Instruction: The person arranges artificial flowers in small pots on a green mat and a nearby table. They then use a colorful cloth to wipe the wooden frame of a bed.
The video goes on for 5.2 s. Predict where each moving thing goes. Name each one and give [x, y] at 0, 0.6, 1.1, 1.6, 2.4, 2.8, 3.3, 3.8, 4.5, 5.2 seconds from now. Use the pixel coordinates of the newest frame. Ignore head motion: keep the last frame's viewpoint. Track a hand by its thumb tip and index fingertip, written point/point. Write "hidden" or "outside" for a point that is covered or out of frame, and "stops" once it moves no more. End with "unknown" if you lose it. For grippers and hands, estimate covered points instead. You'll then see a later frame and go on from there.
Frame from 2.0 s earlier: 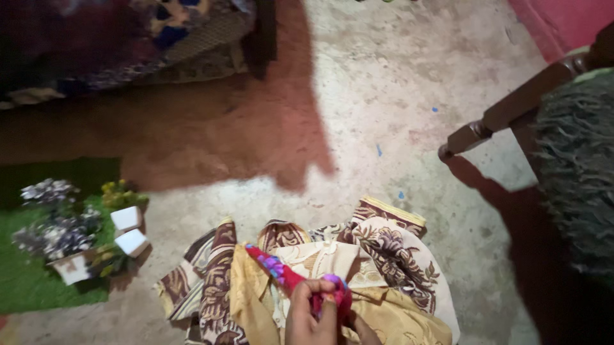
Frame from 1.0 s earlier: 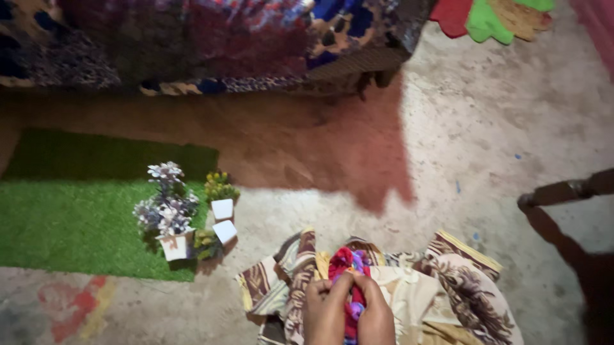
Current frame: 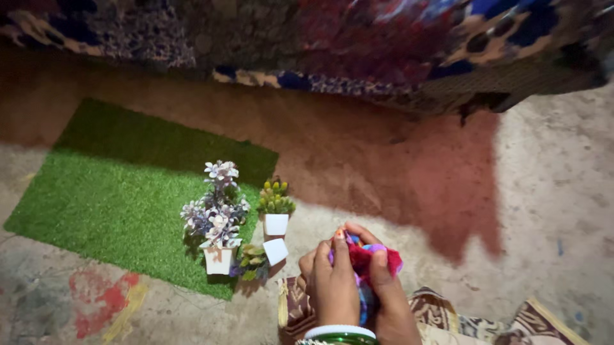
red and purple patterned cloth: [369, 264] [308, 255] [293, 193] [269, 114] [231, 164] [226, 163] [209, 159] [222, 159] [285, 134] [255, 140]
tall pale lilac flowers in white pot: [218, 218] [218, 215] [230, 179] [236, 95] [249, 105] [233, 98] [211, 99] [218, 114] [241, 124] [238, 150]
left hand: [341, 243]/[336, 243] [234, 247]/[195, 250] [234, 195]/[216, 179] [217, 138]/[232, 121] [221, 129]/[233, 122] [243, 151]/[231, 118] [206, 140]/[228, 129] [199, 135]/[226, 129] [219, 155]/[220, 133] [225, 174]/[208, 138]
right hand: [382, 257]/[353, 234] [320, 217]/[310, 232] [318, 167]/[301, 157] [264, 93]/[285, 79] [220, 157]/[226, 134] [219, 160]/[222, 143] [211, 157]/[216, 135] [208, 150]/[217, 135] [262, 111]/[293, 93] [233, 144]/[239, 116]

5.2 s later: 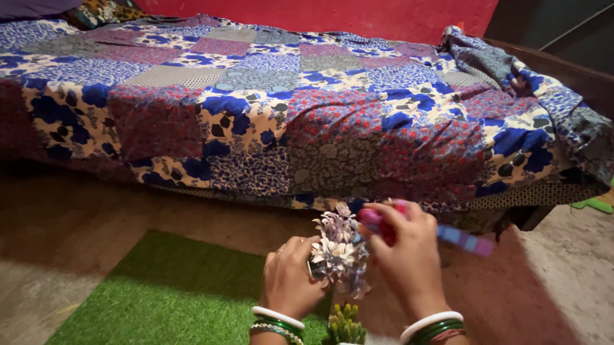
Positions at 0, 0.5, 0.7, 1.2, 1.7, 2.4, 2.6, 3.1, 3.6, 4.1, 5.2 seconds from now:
red and purple patterned cloth: [386, 222] [352, 241] [385, 230] [396, 229] [393, 234] [374, 242] [385, 235] [383, 257] [368, 309] [372, 339] [384, 339]
tall pale lilac flowers in white pot: [338, 251] [334, 257] [336, 255] [346, 259] [344, 262] [331, 239] [332, 236] [304, 239] [260, 314] [243, 334] [243, 334]
left hand: [331, 272]/[316, 238] [318, 273]/[329, 240] [316, 274]/[325, 236] [324, 277]/[334, 243] [324, 279]/[332, 245] [332, 259]/[325, 253] [335, 255]/[332, 252] [313, 263]/[304, 260] [263, 335]/[249, 333] outside outside/[317, 318]
right hand: [365, 228]/[372, 204] [336, 236]/[349, 209] [367, 230]/[374, 213] [382, 227]/[391, 215] [385, 234]/[391, 222] [361, 239]/[368, 220] [365, 234]/[374, 216] [371, 248]/[380, 236] [359, 297]/[363, 286] [361, 335]/[374, 321] [378, 313]/[375, 309]

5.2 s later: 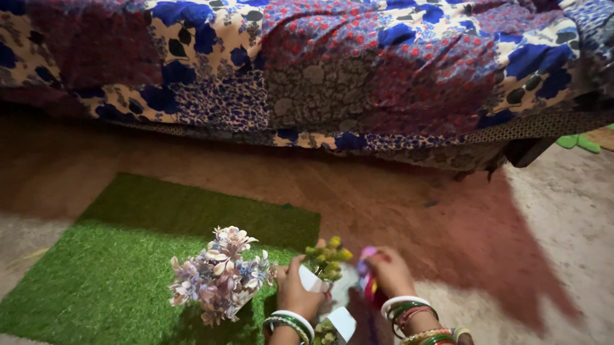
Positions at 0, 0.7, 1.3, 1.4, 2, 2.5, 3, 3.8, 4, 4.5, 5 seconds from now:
red and purple patterned cloth: [369, 276] [354, 234] [338, 235] [343, 249] [344, 250] [335, 240] [346, 236] [373, 264] [374, 287] [351, 333] outside
small yellow-green plant in white pot: [321, 266] [330, 274] [332, 276] [334, 282] [323, 266] [321, 256] [331, 265] [326, 269] [319, 265] [326, 275] [322, 279]
small purple-tipped plant in white pot: [334, 328] [334, 328] [334, 328] [334, 328] [334, 328] [334, 328] [334, 328] [334, 328] [334, 328] [327, 333] [317, 327]
left hand: [326, 294]/[303, 259] [309, 291]/[328, 261] [313, 286]/[323, 257] [323, 293]/[329, 260] [324, 249]/[332, 250] [311, 240]/[318, 242] [334, 261]/[330, 251] [310, 286]/[315, 254] [313, 283]/[310, 252] [314, 294]/[296, 268] [305, 289]/[295, 279]
right hand: [365, 253]/[362, 249] [348, 242]/[351, 230] [338, 238]/[340, 229] [337, 251]/[341, 243] [333, 247]/[332, 230] [331, 242]/[330, 225] [337, 234]/[335, 220] [359, 247]/[362, 237] [364, 271]/[369, 265] [337, 341]/[342, 315] [326, 322]/[325, 321]

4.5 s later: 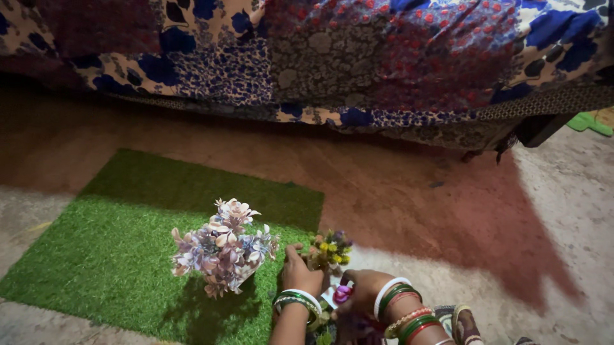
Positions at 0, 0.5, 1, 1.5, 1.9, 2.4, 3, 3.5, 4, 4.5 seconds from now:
red and purple patterned cloth: [353, 309] [361, 321] [347, 322] [344, 314] [324, 289] [304, 295] [329, 297] [291, 302] [350, 290] [354, 278]
small purple-tipped plant in white pot: [330, 307] [321, 300] [310, 288] [299, 292] [302, 296] [308, 300] [312, 304] [308, 302] [312, 283] [306, 278]
left hand: [317, 271]/[299, 246] [308, 266]/[298, 256] [283, 264]/[302, 263] [273, 266]/[287, 264] [280, 263]/[292, 263] [285, 261]/[296, 264] [306, 271]/[312, 279] [302, 253]/[322, 265] [300, 250]/[317, 260] [295, 253]/[306, 257]
right hand: [339, 315]/[344, 291] [329, 298]/[327, 297] [326, 289]/[325, 299] [322, 297]/[321, 289] [292, 268]/[298, 256] [306, 278]/[303, 263] [314, 271]/[317, 267] [278, 269]/[286, 257] [326, 239]/[337, 239] [332, 231]/[345, 229]

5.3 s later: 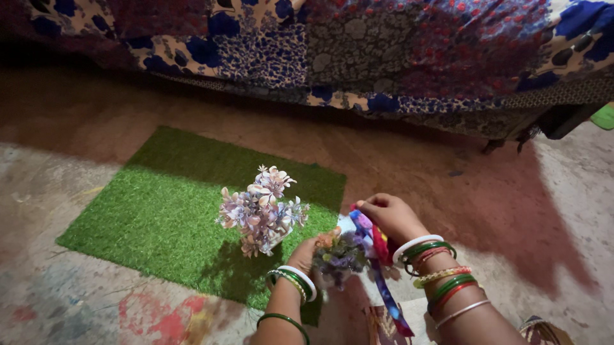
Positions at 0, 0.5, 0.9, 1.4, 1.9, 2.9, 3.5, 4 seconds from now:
red and purple patterned cloth: [372, 240] [372, 256] [382, 284] [369, 294] stops
small yellow-green plant in white pot: [347, 226] [347, 226] [347, 226] [347, 226] [356, 199] [356, 181] [366, 203] [375, 203]
small purple-tipped plant in white pot: [338, 257] [340, 262] [337, 262] [333, 260] [332, 246] [341, 227] [332, 238] [349, 232]
left hand: [328, 231]/[342, 236] [337, 230]/[350, 237] [334, 229]/[349, 236] [326, 223]/[345, 239] [307, 220]/[339, 227] [311, 203]/[348, 214] [312, 210]/[344, 218] [311, 205]/[352, 215]
right hand: [359, 205]/[363, 213] [347, 221]/[349, 228] [360, 246]/[363, 242] [353, 244]/[359, 249] [356, 247]/[369, 216] [361, 235]/[356, 200] [363, 230]/[369, 209] [370, 236]/[384, 202]

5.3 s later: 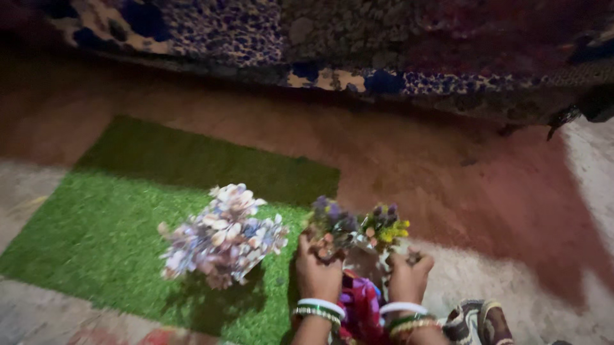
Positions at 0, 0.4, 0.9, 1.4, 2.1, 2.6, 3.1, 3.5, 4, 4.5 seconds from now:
small yellow-green plant in white pot: [384, 233] [388, 227] [405, 220] [405, 220] hidden hidden hidden hidden hidden hidden
small purple-tipped plant in white pot: [329, 230] [338, 235] [363, 268] [403, 237] hidden hidden hidden hidden hidden hidden
left hand: [339, 256]/[319, 239] [342, 258]/[320, 240] [359, 284]/[332, 254] [414, 257]/[365, 229] unknown
right hand: [392, 254]/[408, 247] [353, 267]/[358, 250] [374, 285]/[375, 270] [415, 281]/[411, 248] unknown

